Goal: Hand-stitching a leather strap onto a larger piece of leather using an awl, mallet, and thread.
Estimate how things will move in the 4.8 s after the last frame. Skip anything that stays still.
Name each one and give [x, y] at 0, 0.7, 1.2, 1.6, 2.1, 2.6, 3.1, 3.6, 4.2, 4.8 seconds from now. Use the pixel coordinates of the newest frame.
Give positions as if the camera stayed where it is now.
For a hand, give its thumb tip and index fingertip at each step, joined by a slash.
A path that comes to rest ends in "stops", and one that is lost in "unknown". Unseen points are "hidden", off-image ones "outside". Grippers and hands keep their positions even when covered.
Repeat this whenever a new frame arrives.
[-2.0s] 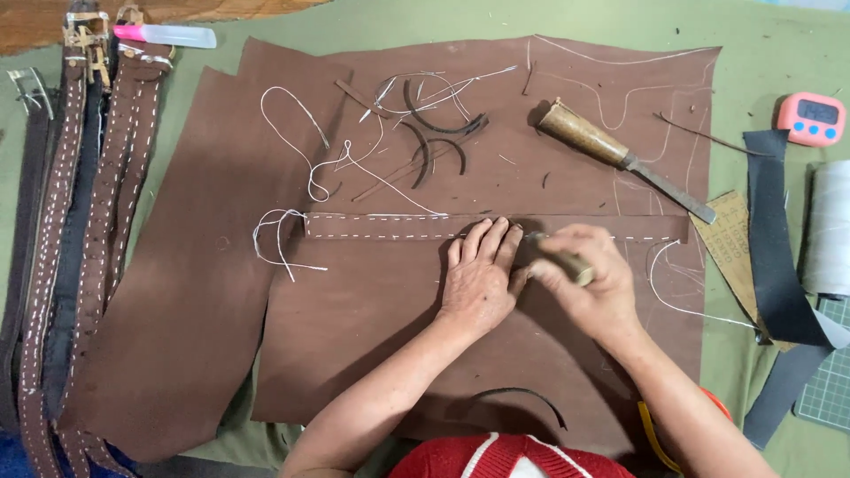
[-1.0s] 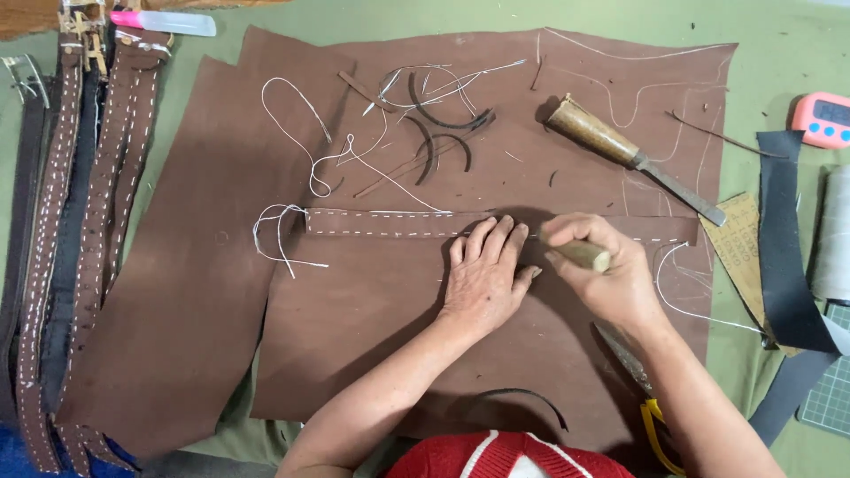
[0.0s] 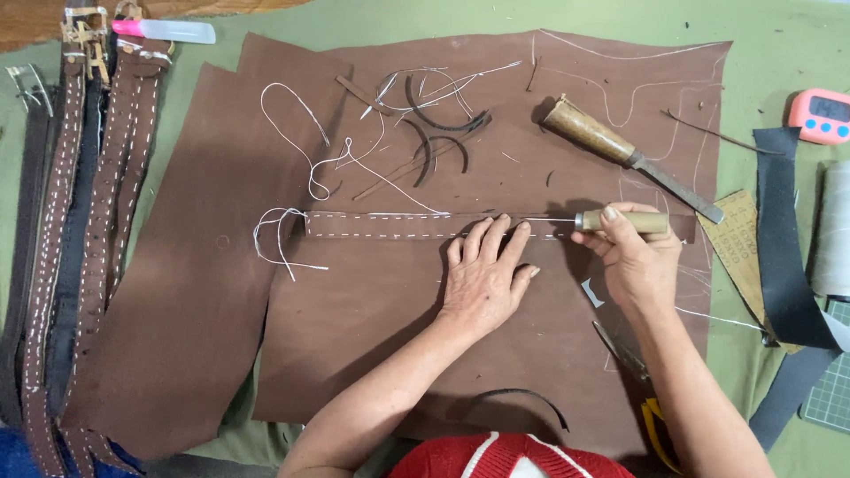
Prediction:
wooden-handled awl: [608, 222] [602, 221] [601, 219] [570, 194] [531, 190] [533, 192] [535, 204] [538, 206] [558, 231] [564, 257]
wooden-handled chisel: [624, 155] [624, 155] [624, 155] [624, 155] [624, 155] [641, 132] [778, 186] [604, 162] [607, 152] [607, 152]
left hand: [532, 271]/[524, 227] [532, 270]/[525, 227] [531, 270]/[524, 228] [530, 245]/[511, 200] [555, 206]/[547, 173] [549, 209]/[544, 182] [556, 217]/[546, 194] [560, 220]/[552, 191] [552, 231]/[551, 215] [527, 273]/[521, 237]
right hand: [608, 209]/[613, 209] [601, 207]/[606, 208] [595, 207]/[604, 206] [535, 200]/[553, 188] [560, 197]/[571, 169] [620, 160]/[645, 101] [683, 210]/[717, 158] [583, 164]/[576, 129] [545, 231]/[550, 204] [572, 260]/[575, 247]

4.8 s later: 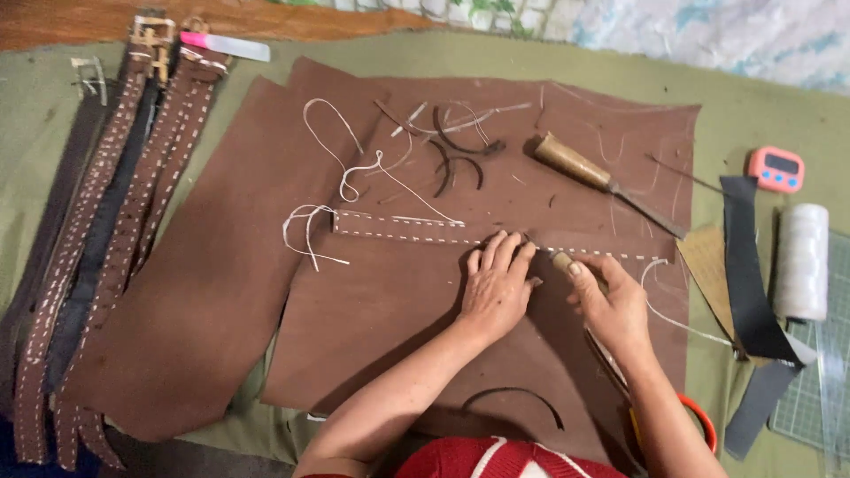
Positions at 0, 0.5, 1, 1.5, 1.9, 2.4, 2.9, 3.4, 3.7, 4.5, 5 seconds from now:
wooden-handled awl: [568, 267] [561, 274] [593, 291] [616, 282] [610, 290] [604, 293] [590, 243] [592, 254] [589, 270] [596, 270] [597, 275]
left hand: [534, 280]/[531, 248] [536, 285]/[532, 250] [539, 284]/[532, 249] [538, 286]/[532, 250] [538, 288]/[534, 253] [536, 289]/[532, 257] [536, 287]/[532, 257] [550, 265]/[552, 236] [557, 256]/[564, 243] [564, 254]/[571, 237] [569, 252]/[574, 239]
right hand: [575, 269]/[578, 259] [558, 296]/[559, 265] [602, 290]/[589, 289] [584, 280]/[590, 293] [576, 287]/[584, 295] [571, 289]/[582, 293] [584, 253]/[594, 235] [589, 264]/[598, 252] [595, 268]/[598, 261] stops

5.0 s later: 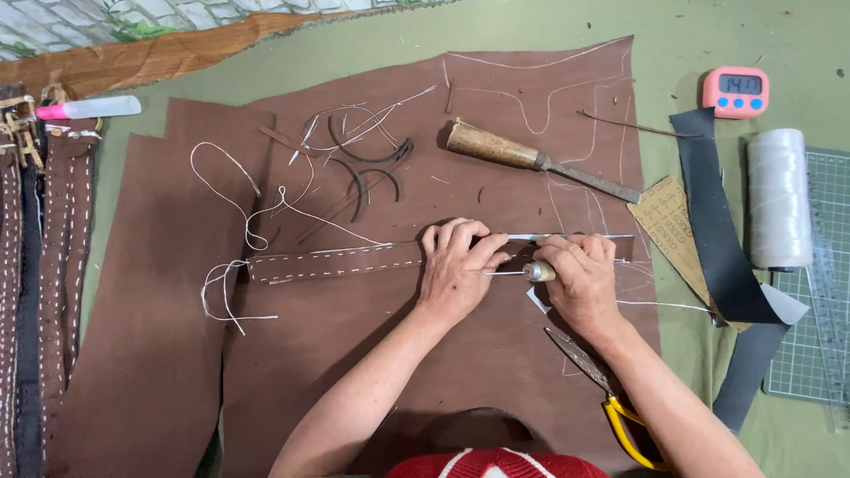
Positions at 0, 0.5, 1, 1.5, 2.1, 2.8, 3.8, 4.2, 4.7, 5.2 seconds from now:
wooden-handled awl: [538, 272] [538, 269] [541, 272] [566, 256] [606, 249] [604, 251] [622, 244] [619, 244] [615, 248] [630, 239]
left hand: [502, 253]/[503, 239] [513, 249]/[502, 244] [527, 259]/[520, 245] [523, 258]/[519, 251] [531, 259]/[521, 259] [535, 257]/[539, 241] [547, 255]/[553, 248] stops
right hand: [543, 262]/[535, 256] [546, 259]/[536, 254] [548, 257]/[539, 245] [570, 256]/[565, 236] [595, 260]/[592, 237] [601, 260]/[592, 244] [595, 255]/[606, 245] [594, 254]/[607, 246] [595, 253]/[606, 249] [598, 250]/[606, 238]

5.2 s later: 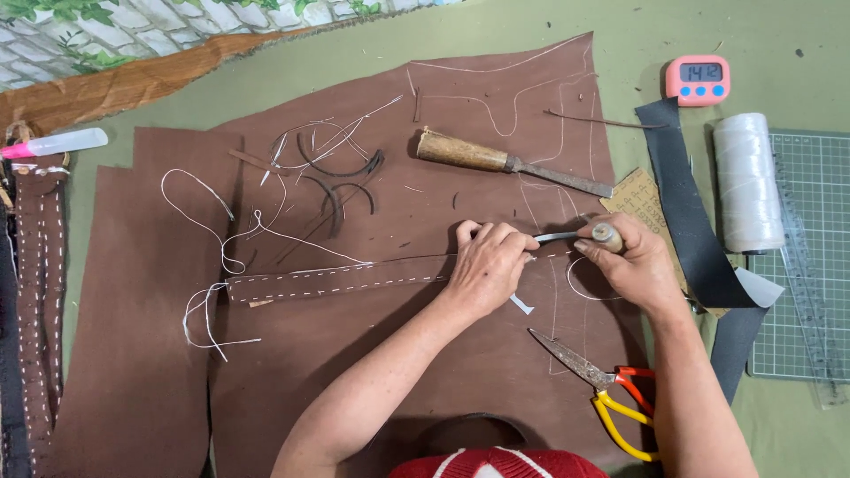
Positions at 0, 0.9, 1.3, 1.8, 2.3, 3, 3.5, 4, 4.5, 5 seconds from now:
wooden-handled awl: [606, 235] [639, 226] [649, 221] [613, 221] [576, 239] [629, 211] [636, 208] [661, 223] [658, 224] [647, 224]
partly stitched brown leather strap: [418, 270] [423, 273] [435, 270] [416, 279] [391, 271] [385, 275] stops
left hand: [527, 259]/[531, 247] [550, 250]/[546, 241] [521, 264]/[513, 245] [434, 282]/[425, 263] [396, 276]/[395, 262] [520, 273]/[541, 253] [521, 304]/[552, 252] [513, 288]/[549, 253] stops
right hand: [576, 248]/[582, 236] [591, 242]/[600, 217] [605, 226]/[614, 216] [584, 229]/[591, 221] [561, 251]/[566, 240] [608, 223]/[618, 208] [643, 238]/[648, 194] [650, 225]/[652, 205] [655, 208]/[645, 252] [642, 210]/[641, 247]

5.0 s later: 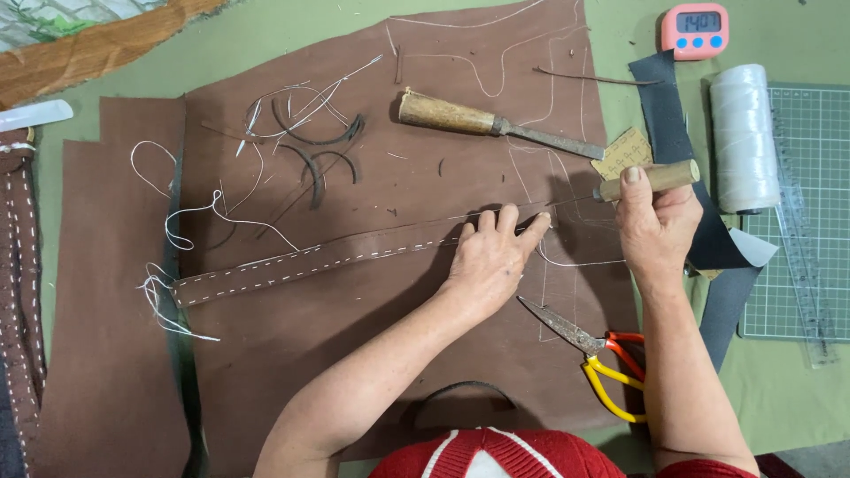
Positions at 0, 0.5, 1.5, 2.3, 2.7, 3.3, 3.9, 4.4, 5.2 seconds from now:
wooden-handled awl: [637, 182] [630, 183] [573, 197] [574, 196] [574, 194] [570, 194] [571, 194] [590, 193] [600, 231]
wooden-handled chisel: [493, 123] [493, 123] [493, 123] [814, 174] outside [774, 161] [604, 141] [593, 150] [593, 150]
left hand: [499, 250]/[539, 215] [501, 251]/[539, 217] [569, 211]/[566, 186] [567, 210]/[564, 191] [573, 213]/[564, 191] [572, 214]/[564, 198] [569, 212]/[565, 187] [529, 241]/[541, 211] [538, 250]/[541, 210]
right hand: [633, 167]/[631, 206] [606, 177]/[610, 177] [593, 174]/[586, 152] [794, 233]/[751, 215] [832, 275]/[797, 253] [760, 258]/[756, 234] [624, 188]/[633, 174] [563, 192]/[581, 179] [568, 243]/[570, 222]

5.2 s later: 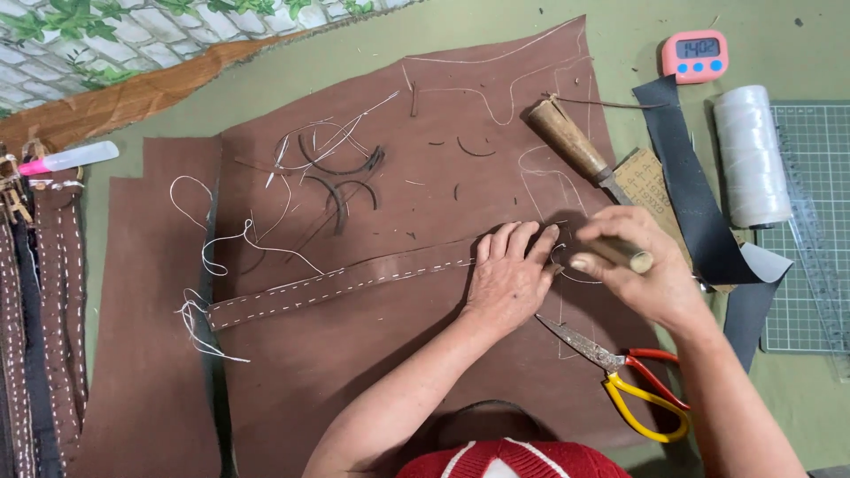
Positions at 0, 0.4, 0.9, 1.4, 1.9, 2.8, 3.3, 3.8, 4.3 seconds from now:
wooden-handled awl: [611, 248] [632, 234] [622, 243] [642, 240] [633, 248] [642, 233] [622, 213] [592, 200] [610, 208]
right hand: [581, 261]/[581, 241] [596, 239]/[626, 216] [589, 246]/[605, 231] [593, 241]/[609, 229] [592, 244]/[605, 234] [589, 230]/[599, 214] [588, 227]/[607, 202] [567, 223]/[572, 196] [568, 209]/[592, 231]

